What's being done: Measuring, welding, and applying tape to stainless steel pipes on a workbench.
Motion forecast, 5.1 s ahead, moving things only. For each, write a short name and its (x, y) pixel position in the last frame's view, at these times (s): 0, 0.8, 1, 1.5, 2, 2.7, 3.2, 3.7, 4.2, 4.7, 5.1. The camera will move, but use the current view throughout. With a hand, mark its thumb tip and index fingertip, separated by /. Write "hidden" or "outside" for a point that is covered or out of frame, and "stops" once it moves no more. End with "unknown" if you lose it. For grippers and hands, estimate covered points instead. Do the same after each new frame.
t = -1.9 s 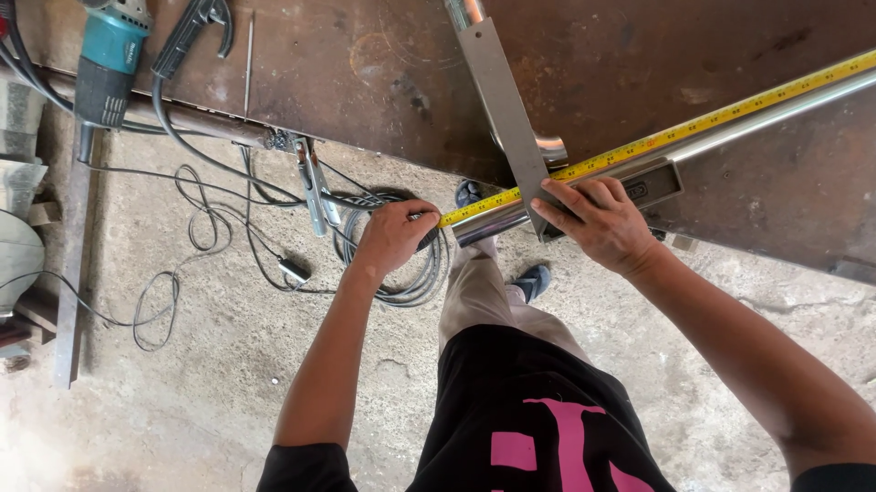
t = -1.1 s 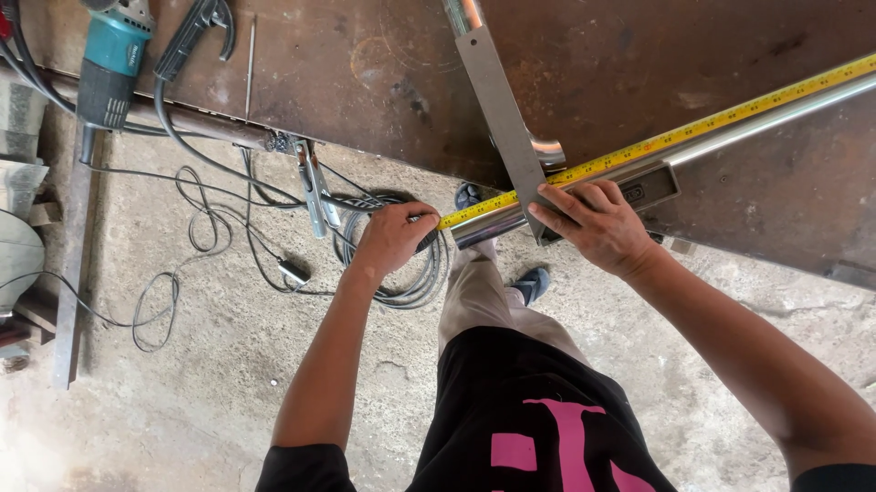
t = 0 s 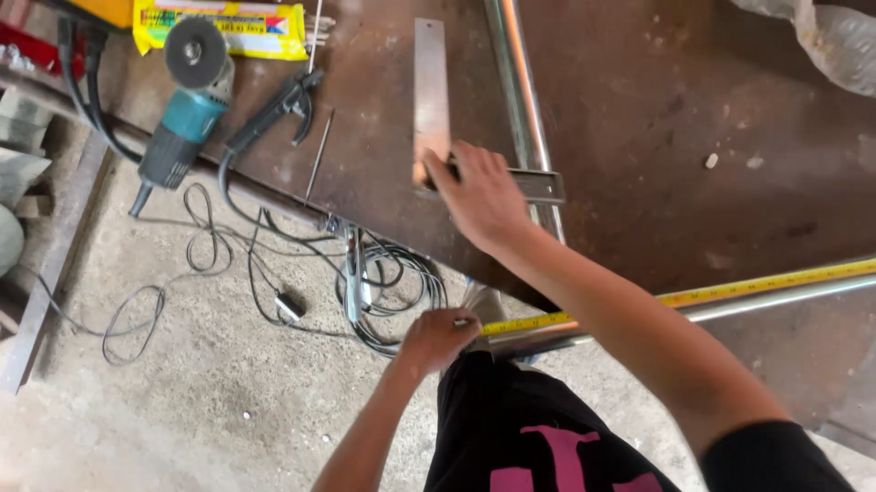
steel try square: (433, 148) (387, 134) stops
tape measure: (467, 329) (469, 345) (465, 346) (463, 347) (467, 338) (466, 338) (465, 335) (466, 336) (464, 332) (465, 330) (469, 318)
straight steel pipe: (725, 307) (725, 307) (725, 307) (725, 307) (725, 307) (725, 307) (725, 307) (725, 307) (725, 307) (695, 300) (703, 286)
small white chalk piece: (710, 161) (722, 168) (725, 174) (603, 340) (564, 334) (557, 332) (556, 329) (556, 325) (555, 324) (554, 327) (560, 333)
left hand: (481, 322)/(475, 320) (480, 337)/(476, 333) (477, 339)/(472, 334) (478, 344)/(475, 337) (480, 336)/(480, 328) (478, 335)/(479, 326) (478, 332)/(478, 324) (478, 332)/(478, 322) (481, 334)/(477, 325) (502, 346)/(471, 317) (503, 338)/(473, 305)
right hand: (447, 176)/(431, 156) (720, 169)/(730, 160) (732, 163)/(732, 158) (602, 335)/(601, 320) (564, 327)/(560, 317) (558, 324)/(556, 318) (555, 321)/(555, 315) (555, 319)/(555, 313) (553, 319)/(553, 315) (551, 319)/(551, 315) (552, 322)/(555, 321)

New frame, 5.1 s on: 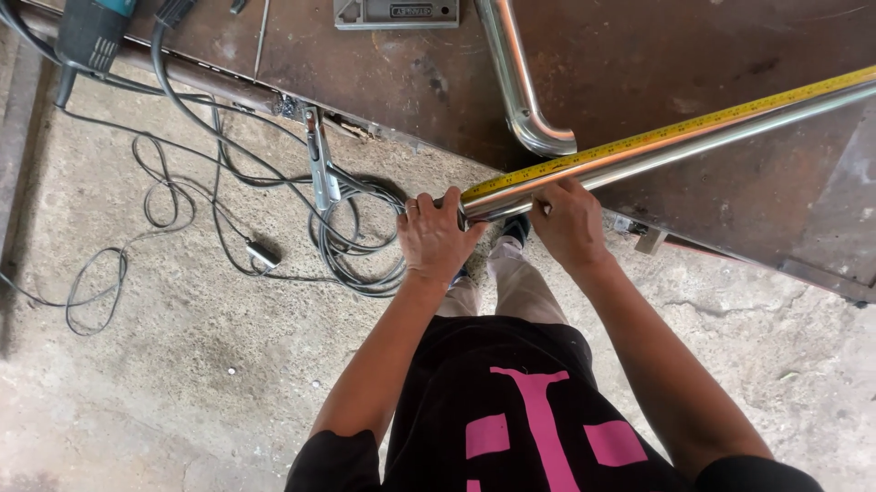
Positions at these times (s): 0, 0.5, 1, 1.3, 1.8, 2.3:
tape measure: (449, 209) (449, 210) (447, 207) (466, 209) (475, 141) (368, 63)
small white chalk piece: (542, 206) (540, 195) hidden hidden hidden outside
left hand: (483, 230)/(453, 193) (485, 226)/(454, 195) (481, 222)/(451, 193) (492, 227)/(476, 207) (508, 141)/(469, 101) (396, 57)/(343, 33)
right hand: (533, 202)/(536, 200) (535, 197)/(534, 191) (563, 236)/(568, 231) (637, 196)/(634, 190) (622, 63)/(606, 53) outside

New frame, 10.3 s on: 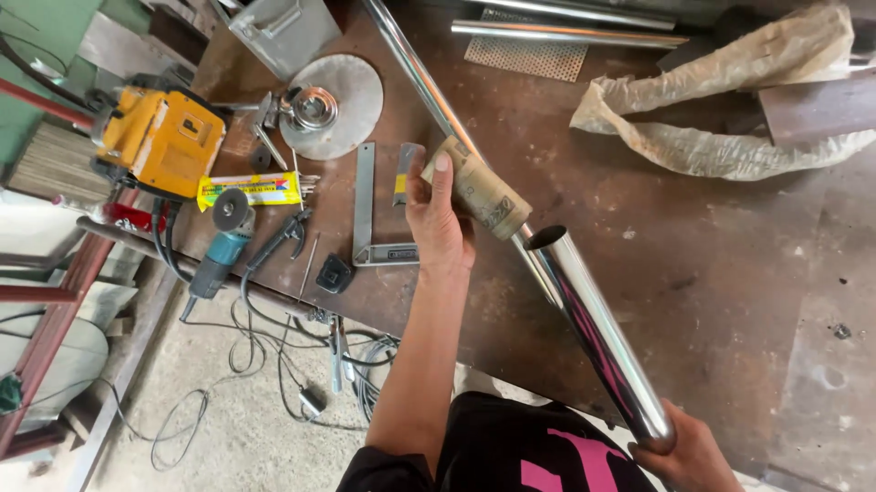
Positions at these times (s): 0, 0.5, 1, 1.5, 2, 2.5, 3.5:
straight steel pipe: (602, 339) (641, 324) (611, 343) (609, 347) (611, 353) (619, 357) (610, 343)
brown cardboard sleeve: (479, 189) (505, 214) (499, 233) (498, 237) (498, 245) (478, 226) (524, 218)
left hand: (440, 166)/(426, 148) (525, 240)/(520, 182) (508, 221)/(532, 214) (491, 234)/(520, 220) (475, 256)/(527, 245) (520, 242)/(520, 245) (551, 330)/(529, 304)
right hand: (637, 454)/(636, 406) (658, 451)/(659, 414) (655, 463)/(651, 418) (654, 461)/(663, 426) (666, 454)/(678, 426) (682, 461)/(682, 424) (651, 451)/(649, 408)

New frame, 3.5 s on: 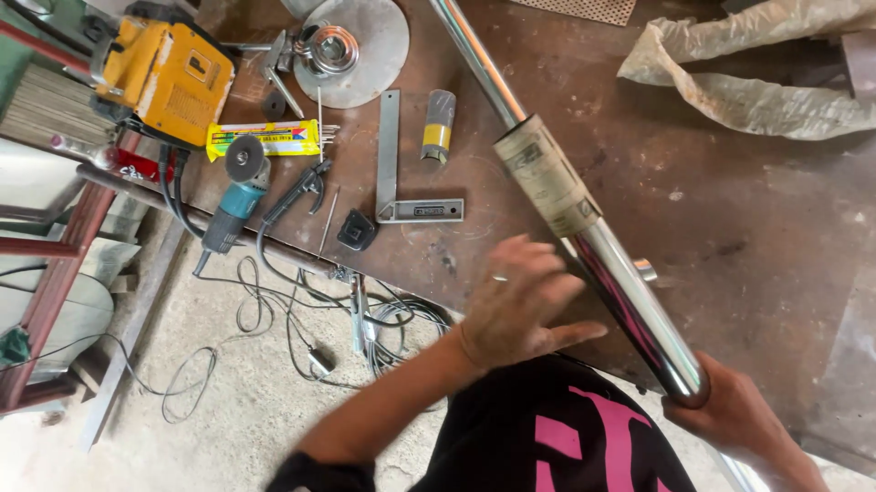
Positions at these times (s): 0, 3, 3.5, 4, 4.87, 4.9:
straight steel pipe: (634, 307) hidden hidden (613, 334) (584, 367) (590, 370)
small white chalk piece: hidden hidden hidden (409, 101) (411, 130) (424, 135)
brown cardboard sleeve: (547, 178) hidden hidden hidden (743, 435) (749, 438)
gray sleeve with yellow tape: (437, 127) (437, 127) (444, 107) (392, 73) stops
left hand: (594, 296)/(573, 268) (591, 165)/(580, 171) (435, 146)/(412, 123) (365, 180)/(337, 162) (410, 132)/(404, 141) (423, 136)/(417, 144)

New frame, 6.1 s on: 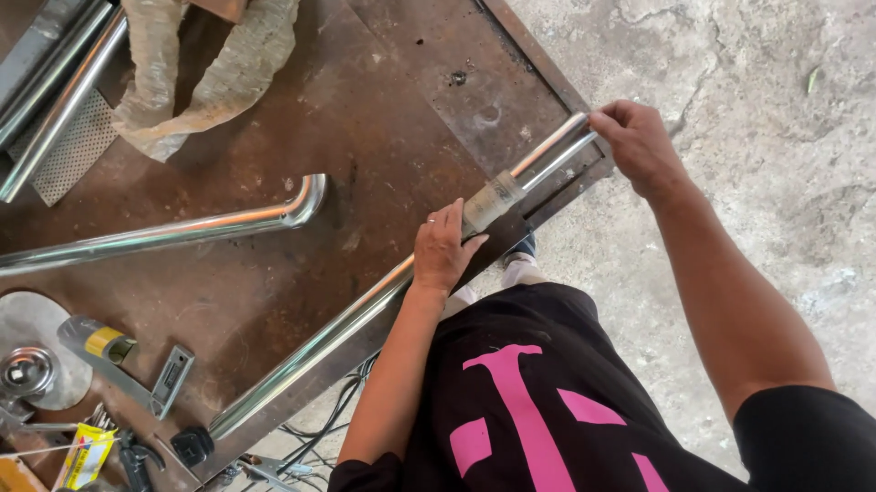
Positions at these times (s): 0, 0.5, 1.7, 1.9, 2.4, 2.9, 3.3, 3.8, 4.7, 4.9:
straight steel pipe: (400, 279) (403, 281) (436, 250) (452, 232) (486, 196) (485, 191) (486, 190) (485, 191) stops
small white chalk piece: hidden hidden hidden hidden hidden (673, 25) (654, 34) (643, 38) (632, 36) (636, 46)
brown cardboard sleeve: (490, 202) (494, 202) (547, 161) (568, 141) (587, 98) (588, 91) (592, 93) (593, 91) (588, 86) (587, 84)
left hand: (486, 241)/(460, 200) (491, 241)/(466, 200) (538, 199)/(510, 160) (558, 177)/(533, 136) (579, 135)/(552, 97) (583, 132)/(560, 91) (586, 132)/(564, 92) (584, 135)/(564, 90) (582, 126)/(559, 86) (582, 124)/(557, 87)
right hand: (588, 118)/(587, 125) (586, 121)/(585, 128) (658, 64)/(652, 68) (687, 36)/(679, 42) outside (673, 46)/(661, 42) (655, 59)/(646, 49) (642, 56)/(640, 44) (627, 50)/(623, 43) (630, 59)/(625, 55)

